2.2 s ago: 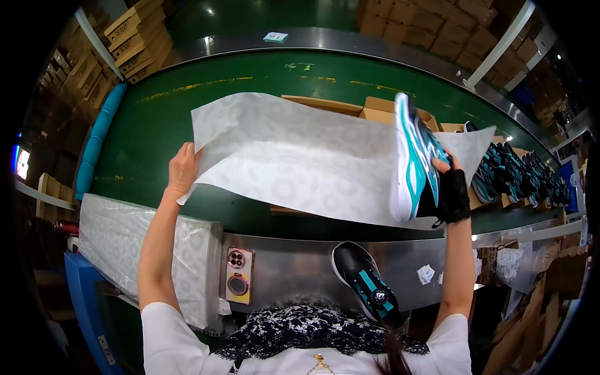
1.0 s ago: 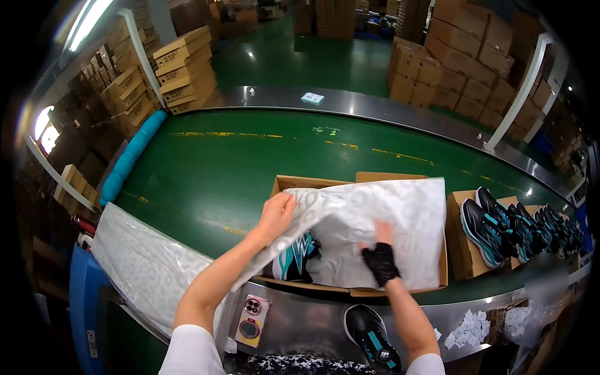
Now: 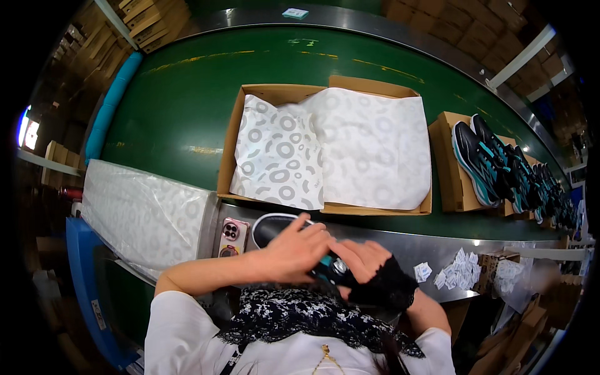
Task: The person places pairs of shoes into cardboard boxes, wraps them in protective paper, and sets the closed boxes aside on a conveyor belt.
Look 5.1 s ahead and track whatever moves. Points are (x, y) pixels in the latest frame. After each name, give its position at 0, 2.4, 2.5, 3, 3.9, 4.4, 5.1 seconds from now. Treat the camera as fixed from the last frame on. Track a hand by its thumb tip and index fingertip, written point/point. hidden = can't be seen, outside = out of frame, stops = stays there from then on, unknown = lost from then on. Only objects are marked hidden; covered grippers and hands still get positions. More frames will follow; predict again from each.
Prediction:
cardboard shoe box: (457, 166) (411, 173) (383, 176) (344, 175) (344, 175) (344, 175) (364, 147)
black and teal sneaker: (475, 164) (405, 153) (369, 158) (330, 161) (350, 250) (352, 262) (348, 262)
black and teal sneaker: (496, 155) (451, 167) (422, 171) (379, 149) (398, 263) (391, 269) (388, 272)
left hand: (314, 276)/(334, 237) (212, 241)/(212, 229) (286, 205)/(280, 188) (345, 151)/(347, 139) (373, 290)/(375, 283) (366, 296)/(373, 282) (341, 155)/(332, 152)
right hand: (349, 280)/(341, 242) (382, 197)/(377, 202) (341, 215)/(339, 215) (395, 139)/(399, 128) (420, 265)/(421, 262) (413, 281)/(416, 277) (356, 199)/(362, 164)

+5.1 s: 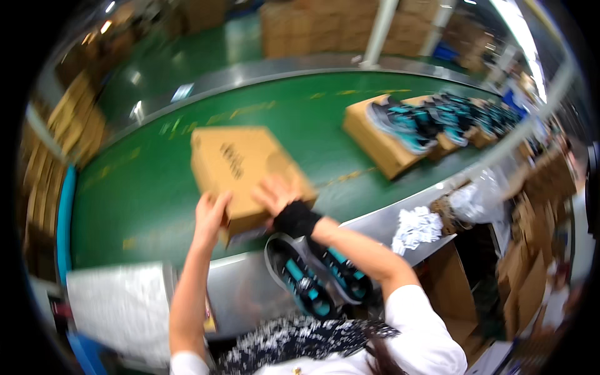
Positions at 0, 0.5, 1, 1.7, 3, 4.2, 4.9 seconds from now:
cardboard shoe box: (248, 178) (265, 178) (260, 177) stops
black and teal sneaker: (300, 278) (300, 278) (300, 278) (300, 278) (300, 278) (248, 239) hidden
small white desiccant packet: hidden hidden (361, 252) (230, 202) (230, 202) hidden hidden
white patterned wrapping paper: hidden hidden (121, 314) (123, 318) (270, 157) (277, 179) (248, 179)
left hand: (228, 192)/(226, 194) (207, 229)/(207, 227) (137, 303)/(137, 301) (103, 332)/(106, 335) (161, 189)/(159, 208) (177, 252)/(177, 251) (198, 204)/(191, 191)
right hand: (270, 222)/(255, 192) (351, 209)/(360, 201) (361, 250)/(365, 248) (249, 230)/(247, 226) (394, 167)/(398, 167) (282, 259)/(276, 245) (274, 187)/(289, 179)

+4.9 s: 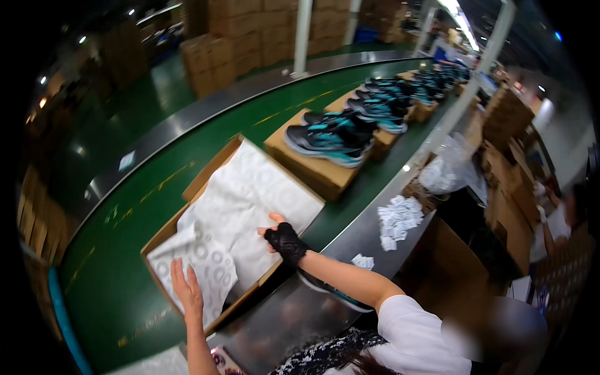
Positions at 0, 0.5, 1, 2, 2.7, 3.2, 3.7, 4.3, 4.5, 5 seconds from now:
cardboard shoe box: (225, 239) (225, 239) (225, 239) (199, 247) (195, 277) (197, 306) outside hidden hidden hidden
black and teal sneaker: (333, 292) (344, 286) (318, 315) (213, 254) hidden hidden hidden hidden hidden hidden
black and teal sneaker: (325, 143) (325, 143) (325, 143) (325, 143) (325, 143) (325, 143) (325, 143) (325, 143) (325, 143) (304, 164)
black and teal sneaker: (337, 124) (337, 124) (337, 124) (337, 124) (337, 124) (337, 124) (337, 124) (337, 124) (337, 124) (323, 142)
left hand: (190, 270)/(178, 258) (265, 282)/(256, 274) (327, 335)/(331, 301) (212, 247)/(222, 252) (196, 285)/(204, 289) (193, 319)/(205, 305) outside outside outside outside
right hand: (259, 230)/(270, 217) (356, 282)/(359, 284) (336, 301)/(332, 302) (272, 259)/(277, 257) (280, 271)/(256, 264) (326, 320)/(293, 305) unknown

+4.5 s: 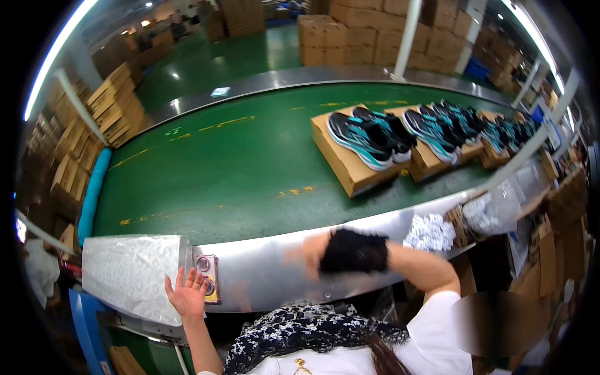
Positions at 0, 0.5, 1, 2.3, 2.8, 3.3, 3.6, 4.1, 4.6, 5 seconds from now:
cardboard shoe box: (356, 155) (356, 155) (356, 155) (322, 163) (339, 162) (327, 169) (330, 170) (332, 169) (318, 211) (318, 211)
black and teal sneaker: (359, 141) (361, 142) (318, 212) (275, 275) stops
black and teal sneaker: (384, 130) (383, 130) (353, 175) (294, 248) stops
white patterned wrapping paper: hidden hidden hidden (136, 270) (136, 270) (128, 268) (141, 258) (140, 218) (304, 126) (361, 131)
left hand: (165, 277)/(182, 267) (175, 284)/(187, 281) (282, 191)/(278, 183) (319, 216)/(307, 196) (288, 221)/(280, 215) (172, 264)/(160, 262) (166, 287)/(158, 284) (112, 222)/(110, 221) (273, 182)/(270, 155) (238, 209)/(233, 186)
right hand: (319, 264)/(305, 253) (382, 160)/(385, 147) (343, 211)/(356, 190) (346, 203)/(355, 175) (410, 181)/(418, 175) (300, 227)/(298, 219) (285, 227)/(286, 225) (278, 233)/(271, 221) (357, 139)/(365, 131) (438, 156)/(447, 156)

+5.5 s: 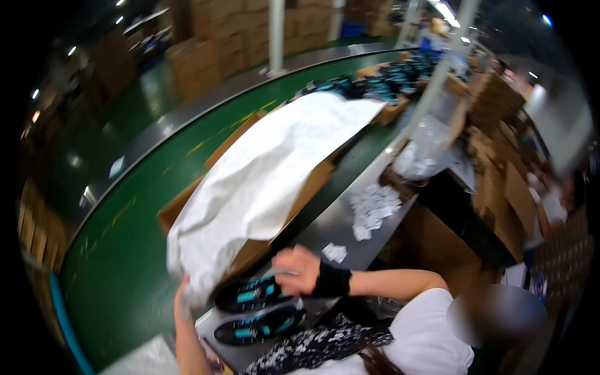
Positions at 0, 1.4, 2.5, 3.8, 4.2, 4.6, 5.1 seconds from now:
cardboard shoe box: (262, 234) (262, 234) (262, 234) (204, 236) (194, 245) (193, 247) (137, 336)
black and teal sneaker: (260, 326) (258, 181) hidden hidden hidden hidden hidden
black and teal sneaker: (253, 293) (253, 293) (253, 293) (193, 250) hidden hidden hidden
white patterned wrapping paper: (262, 178) (204, 233) (212, 229) (211, 223) hidden hidden hidden
left hand: (201, 284)/(196, 271) (133, 303)/(130, 301) (200, 257)/(187, 243) (179, 246)/(188, 255) (146, 284)/(153, 280) (169, 279)/(181, 275) outside/(141, 371)
right hand: (287, 288)/(279, 273) (269, 188)/(273, 189) (283, 226)/(279, 218) (250, 271)/(249, 265) (252, 252)/(231, 245) (244, 250)/(219, 250) (279, 251)/(268, 242)

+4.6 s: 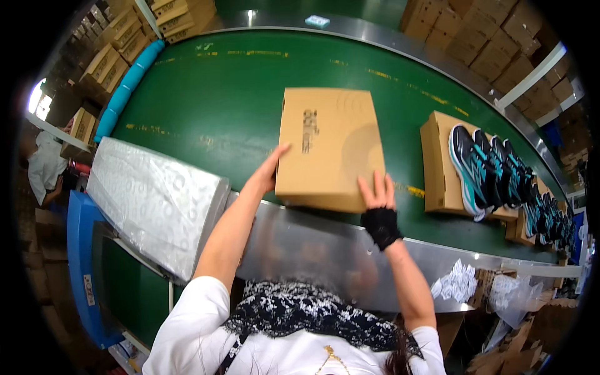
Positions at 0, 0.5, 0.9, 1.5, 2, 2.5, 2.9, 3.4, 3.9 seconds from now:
cardboard shoe box: (330, 147) (200, 162) (126, 274) hidden hidden hidden hidden hidden hidden
cardboard shoe box: (452, 167) (452, 167) (452, 167) (452, 167) (450, 167) (426, 173) (432, 212) stops
black and teal sneaker: (470, 172) (470, 172) (470, 172) (470, 172) (459, 165) (427, 169) (432, 212) stops
black and teal sneaker: (491, 170) (491, 170) (491, 170) (491, 170) (484, 168) (461, 183) (492, 261) stops
small white desiccant packet: hidden hidden (407, 264) (371, 257) (328, 238) hidden hidden hidden hidden
left hand: (286, 149)/(296, 155) (146, 203)/(162, 189) (121, 267)/(140, 267) (372, 262)/(377, 251) (332, 237)/(334, 229) (346, 231)/(353, 234) (361, 269)/(378, 261) (353, 283)/(367, 276) (328, 275)/(336, 267)
right hand: (375, 202)/(360, 180) (398, 235)/(401, 221) (403, 268)/(410, 260) (383, 260)/(381, 256) (434, 196)/(431, 194) (390, 198)/(386, 198) outside unknown

